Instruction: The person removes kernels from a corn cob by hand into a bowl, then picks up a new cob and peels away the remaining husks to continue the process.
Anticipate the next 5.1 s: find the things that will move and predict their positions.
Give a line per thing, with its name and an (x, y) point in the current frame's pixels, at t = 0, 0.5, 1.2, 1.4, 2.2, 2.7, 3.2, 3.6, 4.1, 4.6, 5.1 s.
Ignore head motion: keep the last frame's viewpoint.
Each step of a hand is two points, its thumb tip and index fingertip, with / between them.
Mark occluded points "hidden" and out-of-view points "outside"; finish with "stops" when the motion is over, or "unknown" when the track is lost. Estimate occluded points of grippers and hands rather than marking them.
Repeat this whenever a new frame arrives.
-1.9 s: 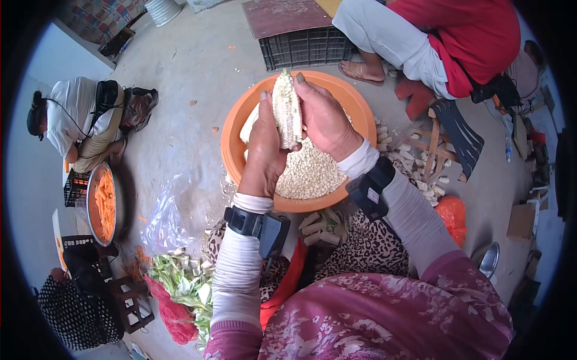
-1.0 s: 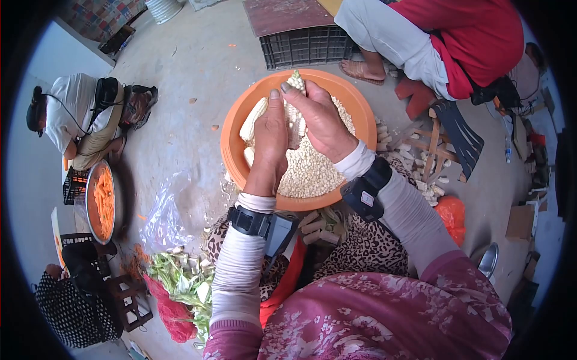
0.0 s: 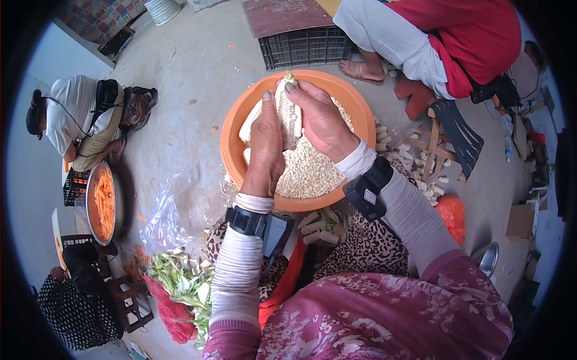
left hand: (265, 93)/(286, 94) (269, 91)/(294, 100) (270, 89)/(288, 86) (274, 92)/(292, 92) (269, 92)/(294, 99) (271, 94)/(297, 104) (273, 93)/(295, 97) (268, 94)/(291, 98) (282, 95)/(294, 121) (276, 94)/(297, 113) (270, 91)/(296, 101)
right hand: (291, 85)/(279, 87) (297, 80)/(283, 86) (306, 74)/(286, 84) (306, 78)/(286, 83) (298, 81)/(283, 79) (293, 86)/(282, 85) (310, 73)/(288, 81) (300, 81)/(280, 82) (302, 77)/(290, 86) (300, 78)/(288, 81) (302, 78)/(285, 76)

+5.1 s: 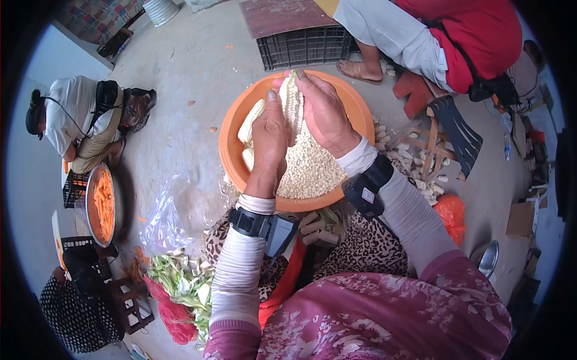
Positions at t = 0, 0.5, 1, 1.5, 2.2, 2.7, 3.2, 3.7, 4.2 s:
partly shelled white corn cob: (292, 108) (296, 110) (290, 108) (288, 108) (287, 106) (291, 108) (288, 109) (283, 107) (280, 105)
left hand: (267, 91)/(294, 101) (285, 98)/(300, 117) (279, 93)/(298, 105) (286, 97)/(291, 110) (287, 94)/(291, 110) (280, 93)/(295, 102) (268, 93)/(294, 97) (261, 93)/(286, 94) (264, 95)/(287, 96)
right hand: (300, 78)/(282, 76) (300, 74)/(289, 81) (300, 71)/(286, 79) (296, 75)/(280, 81) (293, 75)/(279, 80) (299, 74)/(280, 77) (301, 70)/(284, 73) (284, 79)/(274, 92) (284, 86)/(284, 95)

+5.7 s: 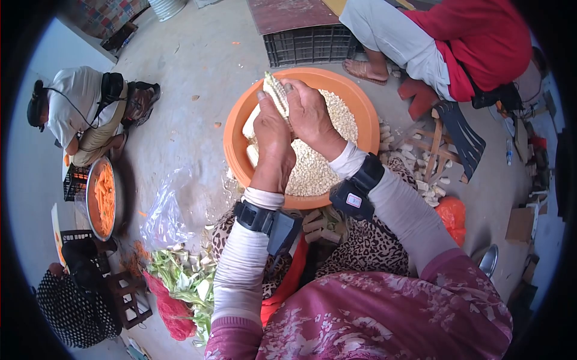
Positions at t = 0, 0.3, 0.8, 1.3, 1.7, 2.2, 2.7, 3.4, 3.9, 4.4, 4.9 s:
partly shelled white corn cob: (279, 103) (278, 107) (275, 107) (284, 101) (297, 102) (306, 96) (285, 84) (282, 91) (282, 99) stops
left hand: (261, 93)/(284, 95) (256, 93)/(281, 93) (252, 95)/(279, 90) (260, 89)/(290, 87) (271, 87)/(308, 94) (288, 90)/(309, 92) (270, 90)/(286, 85) (272, 88)/(279, 91) (260, 84)/(270, 107) (260, 85)/(272, 111) (257, 83)/(268, 107)
right hand: (287, 88)/(283, 83) (279, 90)/(275, 86) (286, 93)/(281, 83) (308, 71)/(289, 83) (303, 75)/(290, 85) (310, 69)/(299, 68) (283, 117)/(278, 80) (283, 119)/(279, 86) (289, 122)/(285, 91) stops

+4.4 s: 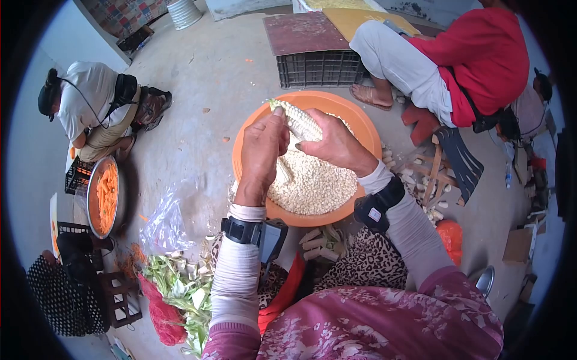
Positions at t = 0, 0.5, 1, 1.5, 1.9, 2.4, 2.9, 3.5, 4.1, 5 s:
left hand: (277, 107)/(286, 132) (274, 105)/(282, 128) (279, 109)/(284, 128) (282, 111)/(287, 123) (291, 110)/(294, 130) (292, 112)/(294, 130) (297, 116)/(297, 132) (305, 121)/(302, 136) (300, 114)/(302, 130) (312, 124)/(310, 135)

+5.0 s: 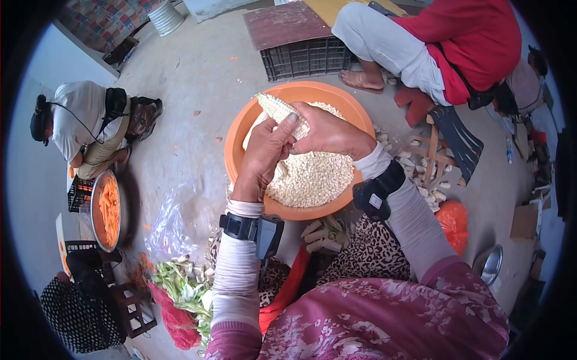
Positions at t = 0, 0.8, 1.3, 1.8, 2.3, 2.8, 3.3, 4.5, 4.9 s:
partly shelled white corn cob: (284, 115) (287, 115) (288, 100) (283, 105) (277, 117) (306, 112) (297, 125) (290, 126) (292, 124)
left hand: (293, 117)/(293, 129) (298, 125)/(297, 130) (243, 105)/(274, 111) (252, 105)/(272, 110) (253, 103)/(259, 108) (283, 116)/(296, 120) (275, 108)/(307, 117) (268, 114)/(298, 125) (278, 111)/(305, 125)
right hand: (291, 148)/(284, 118) (297, 149)/(287, 120) (290, 132)/(280, 101) (295, 132)/(280, 99) (294, 137)/(280, 101) (322, 75)/(309, 80) (309, 85)/(289, 85) (291, 93)/(285, 87) (296, 96)/(291, 81)

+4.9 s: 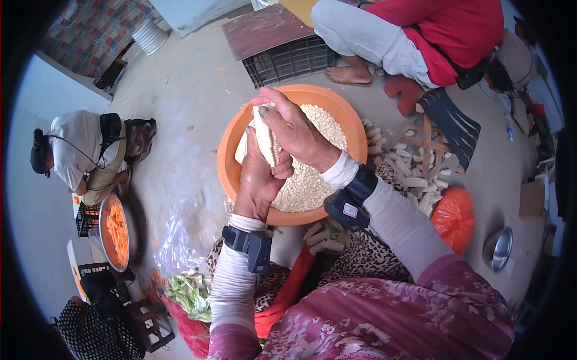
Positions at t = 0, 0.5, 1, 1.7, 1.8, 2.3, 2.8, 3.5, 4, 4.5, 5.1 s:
partly shelled white corn cob: (266, 137) (275, 134) (280, 133) (271, 138) (270, 138) (265, 138) (265, 137) (253, 133) (245, 133) (233, 136) (234, 136)
left hand: (251, 126)/(279, 136) (259, 122)/(285, 133) (261, 120)/(290, 137) (251, 129)/(279, 137) (250, 129)/(278, 139) (247, 129)/(278, 143) (244, 130)/(273, 134) (230, 129)/(262, 126) (225, 129)/(257, 129) (213, 129)/(250, 129) (212, 134)/(249, 121)
right hand: (263, 110)/(260, 95) (269, 108)/(265, 101) (279, 109)/(274, 88) (258, 121)/(261, 103) (258, 120)/(257, 99) (261, 123)/(255, 94) (246, 137)/(257, 94) (243, 143)/(255, 95) (249, 143)/(247, 97) (239, 146)/(236, 104) (238, 158)/(232, 112)

